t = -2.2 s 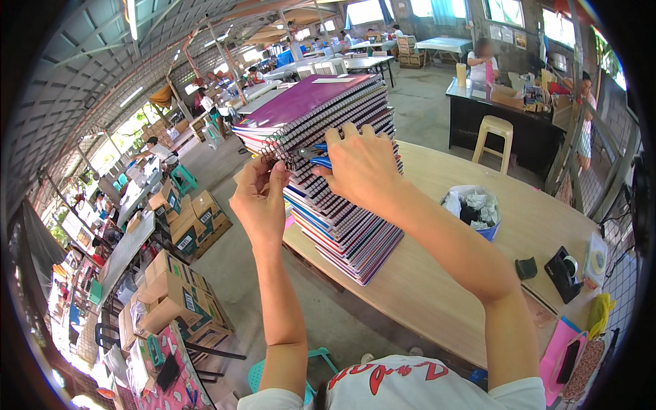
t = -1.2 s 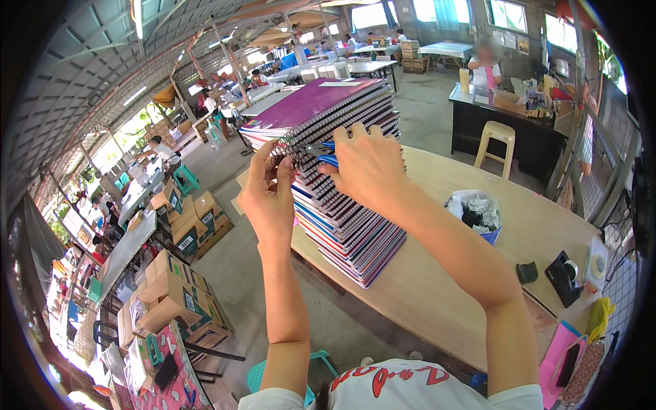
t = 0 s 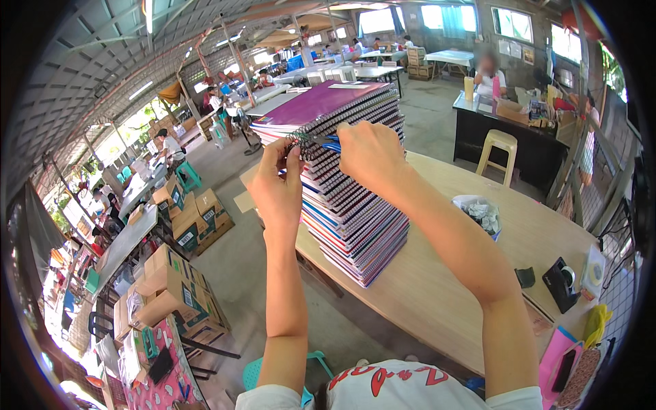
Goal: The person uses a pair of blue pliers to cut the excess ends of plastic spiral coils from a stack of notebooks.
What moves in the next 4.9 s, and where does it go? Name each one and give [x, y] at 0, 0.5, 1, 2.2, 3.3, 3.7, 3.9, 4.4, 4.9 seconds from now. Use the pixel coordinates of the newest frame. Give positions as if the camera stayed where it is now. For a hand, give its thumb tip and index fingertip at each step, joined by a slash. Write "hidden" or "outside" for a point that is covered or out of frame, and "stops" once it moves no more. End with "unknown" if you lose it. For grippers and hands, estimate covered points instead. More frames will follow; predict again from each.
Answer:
blue-handled pliers: [329, 142] [335, 132] [335, 132] [491, 257] [333, 155] [330, 164] [335, 172] [340, 182] [335, 176]
left hand: [294, 150]/[289, 143] [295, 147]/[291, 129] [293, 146]/[292, 133] [441, 222]/[431, 196] [295, 120]/[310, 115] [296, 120]/[312, 115] unknown
right hand: [348, 147]/[352, 145] [342, 147]/[359, 122] [342, 148]/[356, 129] [489, 253]/[483, 243] [331, 173]/[344, 161] [330, 177]/[346, 154] [329, 175]/[333, 178] [330, 188]/[344, 173] [334, 184]/[336, 182]

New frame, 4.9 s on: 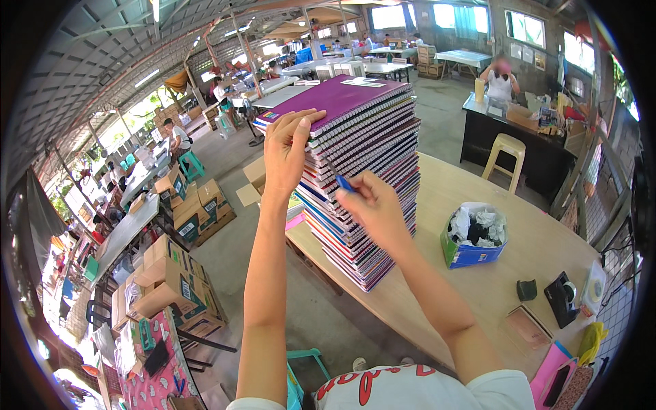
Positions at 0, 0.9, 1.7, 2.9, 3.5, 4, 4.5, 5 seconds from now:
blue-handled pliers: [343, 182] [346, 195] [349, 203] [354, 216] [352, 221] [353, 226] [351, 227] [355, 231]
right hand: [342, 191]/[344, 188] [342, 208]/[360, 191] [346, 211]/[350, 206] [347, 232]/[362, 211] [349, 233]/[365, 216] [349, 239]/[366, 223] [344, 241]/[364, 223] [349, 243]/[365, 227]

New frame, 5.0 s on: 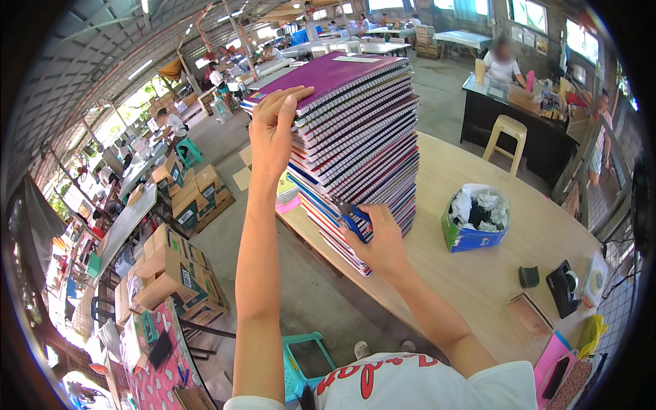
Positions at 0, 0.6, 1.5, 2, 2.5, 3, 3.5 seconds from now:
blue-handled pliers: [352, 215] [353, 221] [358, 226] [355, 226] [360, 229] [360, 234] [367, 235]
right hand: [345, 228]/[362, 210] [350, 227]/[364, 214] [354, 238]/[369, 220] [351, 242]/[366, 222] [354, 240]/[370, 223] [353, 244]/[367, 233] [360, 244]/[373, 229]

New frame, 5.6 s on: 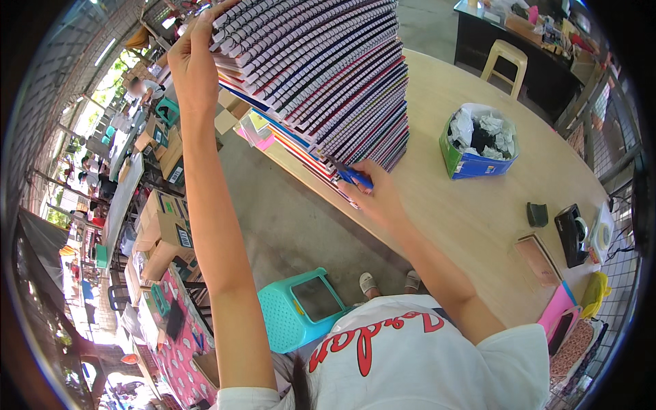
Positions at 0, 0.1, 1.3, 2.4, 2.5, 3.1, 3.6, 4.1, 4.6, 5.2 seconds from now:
blue-handled pliers: [351, 175] [350, 175] [348, 173] [353, 181] [348, 179] [354, 195] [351, 186] [349, 183] [349, 189] [349, 189]
left hand: [194, 20]/[212, 14] [193, 22]/[211, 16] [193, 17]/[207, 15] [186, 18]/[194, 10] [186, 18]/[194, 10] [184, 21]/[198, 19] [181, 22]/[199, 16] [169, 28]/[192, 26] [172, 27]/[193, 19] [166, 32]/[184, 26]
right hand: [342, 181]/[346, 178] [345, 183]/[356, 172] [343, 185]/[359, 167] [345, 187]/[354, 185] [345, 187]/[352, 190] [348, 187]/[353, 184] [345, 196]/[354, 189] [346, 194]/[359, 177] [344, 204]/[359, 184] [345, 197]/[357, 186]

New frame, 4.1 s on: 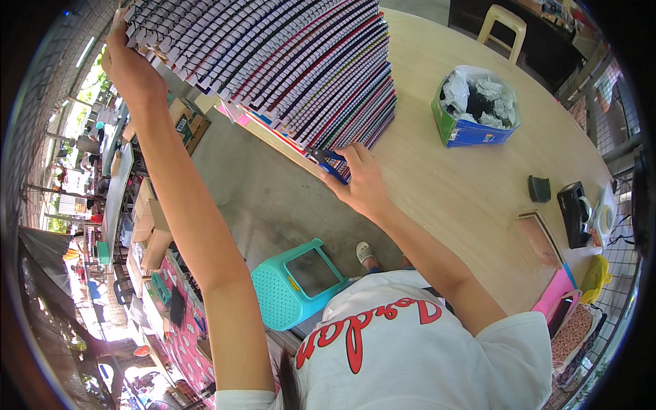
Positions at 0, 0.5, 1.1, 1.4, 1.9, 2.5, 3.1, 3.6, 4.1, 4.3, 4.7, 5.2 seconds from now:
blue-handled pliers: [328, 162] [328, 169] [328, 168] [336, 168] [333, 166] [334, 168] [339, 171] [345, 184] [337, 174] [342, 174] [348, 187] [344, 178]
left hand: [108, 33]/[132, 22] [111, 31]/[133, 15] [109, 35]/[128, 23] [109, 34]/[128, 17] [108, 31]/[132, 13] [106, 29]/[123, 13] [107, 34]/[125, 17] [105, 34]/[123, 16] [105, 34]/[125, 19] [103, 35]/[122, 23] [103, 38]/[122, 22] [106, 33]/[115, 25]
right hand: [325, 174]/[339, 155] [324, 185]/[339, 162] [325, 177]/[337, 165] [329, 179]/[341, 165] [334, 176]/[345, 159] [332, 180]/[346, 161] [336, 182]/[348, 164] [336, 179]/[344, 177] [338, 183]/[348, 176] [336, 184]/[344, 180] [340, 179]/[340, 187] [338, 186]/[348, 174]

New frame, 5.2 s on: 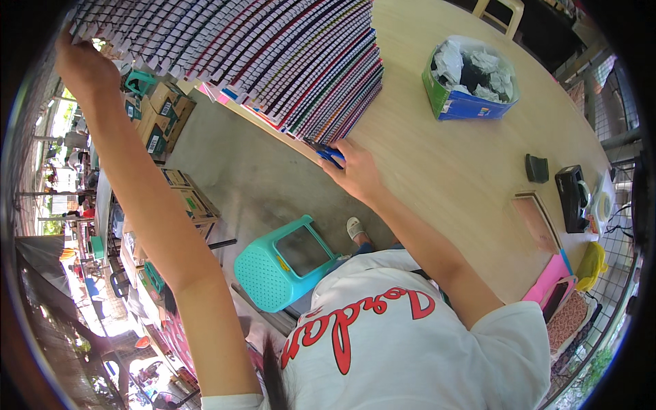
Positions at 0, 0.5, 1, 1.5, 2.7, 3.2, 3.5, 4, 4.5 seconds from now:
blue-handled pliers: [327, 153] [328, 148] [327, 154] [333, 152] [334, 153] [334, 151] [336, 152] [334, 150] [346, 166]
right hand: [320, 162]/[332, 149] [324, 161]/[339, 144] [325, 168]/[338, 145] [326, 163]/[341, 145] [329, 157]/[337, 152] [329, 163]/[343, 143] [331, 161]/[343, 144] [334, 155]/[339, 155] [336, 161]/[348, 154]

